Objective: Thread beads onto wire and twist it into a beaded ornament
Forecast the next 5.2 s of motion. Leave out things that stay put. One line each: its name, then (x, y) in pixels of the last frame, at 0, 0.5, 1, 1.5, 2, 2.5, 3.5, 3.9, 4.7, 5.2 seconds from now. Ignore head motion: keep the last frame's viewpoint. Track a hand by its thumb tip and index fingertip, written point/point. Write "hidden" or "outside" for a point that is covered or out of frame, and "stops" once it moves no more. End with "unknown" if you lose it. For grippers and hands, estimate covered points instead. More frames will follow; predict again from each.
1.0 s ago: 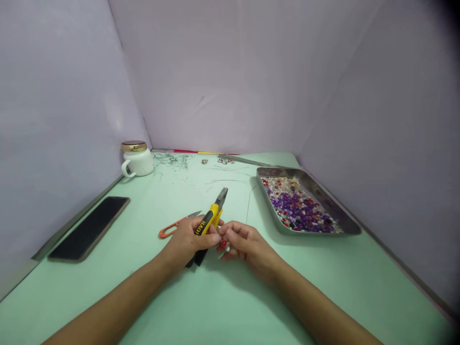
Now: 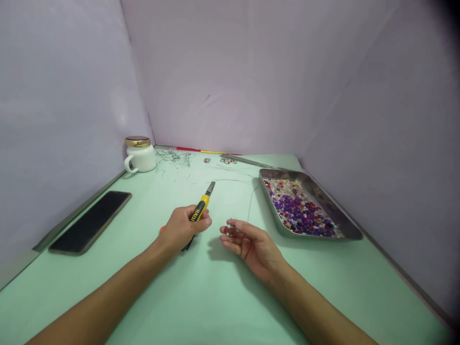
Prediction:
yellow and black pliers: (203, 205) (227, 226) (232, 233) (234, 236) (234, 238) (232, 234) (231, 235) (230, 235) (229, 233) (176, 196)
wire ornament with red and white beads: (230, 231) (250, 208) (250, 207) (253, 208) (252, 209) (252, 209) (251, 206) (250, 208) (249, 206) (239, 218)
left hand: (212, 219)/(208, 224) (229, 252)/(234, 239) (215, 239)/(235, 245) (206, 256)/(237, 250) (203, 260)/(235, 253) (212, 259)/(219, 249) (208, 268)/(225, 247) (205, 266)/(222, 247) (216, 270)/(221, 255) (182, 207)/(173, 206)
right hand: (235, 225)/(229, 223) (255, 204)/(251, 204) (259, 207)/(252, 203) (262, 207)/(255, 203) (261, 209)/(253, 203) (258, 209)/(250, 205) (256, 208)/(253, 206) (254, 211)/(251, 207) (257, 206)/(253, 207) (243, 213)/(237, 210)

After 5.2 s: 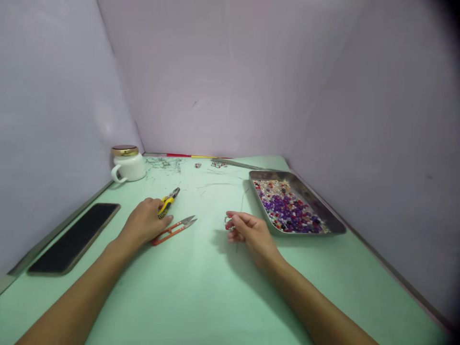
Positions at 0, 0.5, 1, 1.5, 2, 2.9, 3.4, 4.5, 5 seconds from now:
yellow and black pliers: (166, 205) (156, 210) stops
wire ornament with red and white beads: (229, 222) (215, 235) (209, 236) (207, 236) (206, 237) (210, 230) stops
left hand: (172, 215)/(163, 215) (204, 237)/(206, 231) (204, 236)/(207, 239) (203, 237)/(203, 240) (202, 239)/(200, 247) (209, 240)/(209, 242) (208, 243)/(207, 247) (210, 231)/(210, 231) (204, 237)/(208, 239)
right hand: (232, 217)/(226, 215) (222, 236)/(214, 229) (216, 240)/(209, 232) (214, 238)/(210, 238) (213, 239)/(210, 240) (209, 233)/(208, 228) (210, 235)/(205, 234) (214, 235)/(210, 226) (217, 238)/(209, 231)

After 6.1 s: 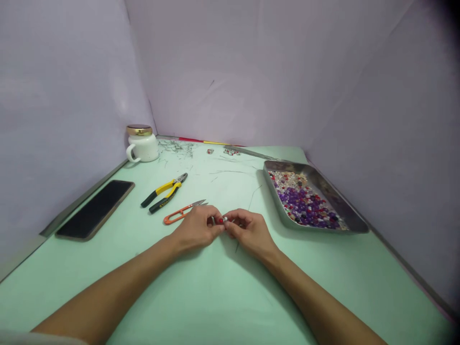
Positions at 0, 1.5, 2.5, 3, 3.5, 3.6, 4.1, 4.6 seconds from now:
wire ornament with red and white beads: (221, 220) (221, 225) (221, 220) (227, 211) (226, 213) (225, 215) (232, 219) (233, 223)
left hand: (221, 226)/(221, 227) (216, 222)/(220, 225) (217, 222)/(220, 226) (217, 217)/(222, 204) (225, 220)/(223, 217) (225, 219)/(222, 219) (228, 221)/(228, 220) (227, 229)/(230, 228)
right hand: (227, 223)/(223, 219) (225, 224)/(222, 226) (229, 224)/(223, 225) (231, 212)/(229, 210) (231, 213)/(230, 212) (228, 215)/(227, 214) (227, 222)/(228, 220) (225, 219)/(227, 216)

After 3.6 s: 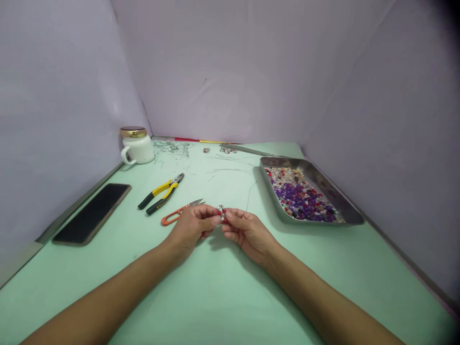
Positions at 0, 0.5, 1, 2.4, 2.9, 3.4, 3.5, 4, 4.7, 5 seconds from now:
wire ornament with red and white beads: (222, 214) (229, 217) (230, 221) (223, 214) (223, 216) (223, 218) (222, 218) (223, 214) (222, 221) (226, 231)
left hand: (222, 217)/(219, 218) (225, 220)/(225, 218) (224, 227)/(227, 226) (220, 221)/(219, 223) (221, 222)/(220, 224) (220, 225)/(219, 229) (220, 225)/(219, 229) (222, 219)/(220, 220) (222, 215)/(218, 217) (219, 214)/(215, 216)
right hand: (225, 213)/(224, 213) (224, 221)/(225, 218) (221, 218)/(224, 215) (223, 221)/(223, 222) (224, 222)/(223, 223) (225, 222)/(227, 226) (225, 223)/(227, 227) (225, 218)/(225, 222) (227, 216)/(227, 220) (235, 208)/(232, 207)

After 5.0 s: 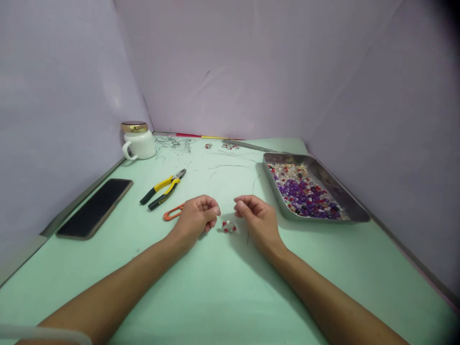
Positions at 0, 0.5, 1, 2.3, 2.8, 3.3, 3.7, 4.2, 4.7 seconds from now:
wire ornament with red and white beads: (229, 227) (223, 224) (226, 224) (224, 219) (223, 221) (222, 223) (224, 221) (223, 211) (222, 215)
left hand: (221, 210)/(218, 211) (211, 214)/(213, 216) (218, 227)/(227, 231) (225, 214)/(224, 223) (222, 226)/(226, 228) (221, 227)/(225, 230) (221, 224)/(227, 225) (220, 213)/(222, 211) (219, 214)/(225, 212)
right hand: (238, 203)/(235, 203) (229, 222)/(229, 220) (234, 220)/(229, 222) (233, 221)/(225, 216) (230, 223)/(228, 226) (230, 223)/(229, 229) (231, 221)/(228, 225) (229, 218)/(224, 213) (227, 214)/(225, 217)

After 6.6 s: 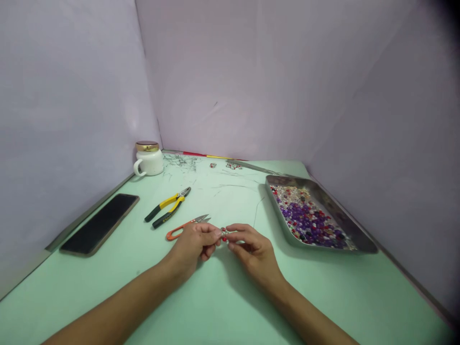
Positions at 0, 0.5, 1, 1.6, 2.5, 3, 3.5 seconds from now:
left hand: (222, 232)/(220, 243) (225, 241)/(227, 243) (224, 242)/(227, 244) (224, 238)/(228, 240) (229, 244)/(226, 243) (227, 247)/(226, 247) (229, 241)/(228, 242)
right hand: (231, 243)/(225, 238) (229, 240)/(228, 240) (230, 242)/(229, 244) (230, 240)/(230, 237) (231, 242)/(229, 244) stops

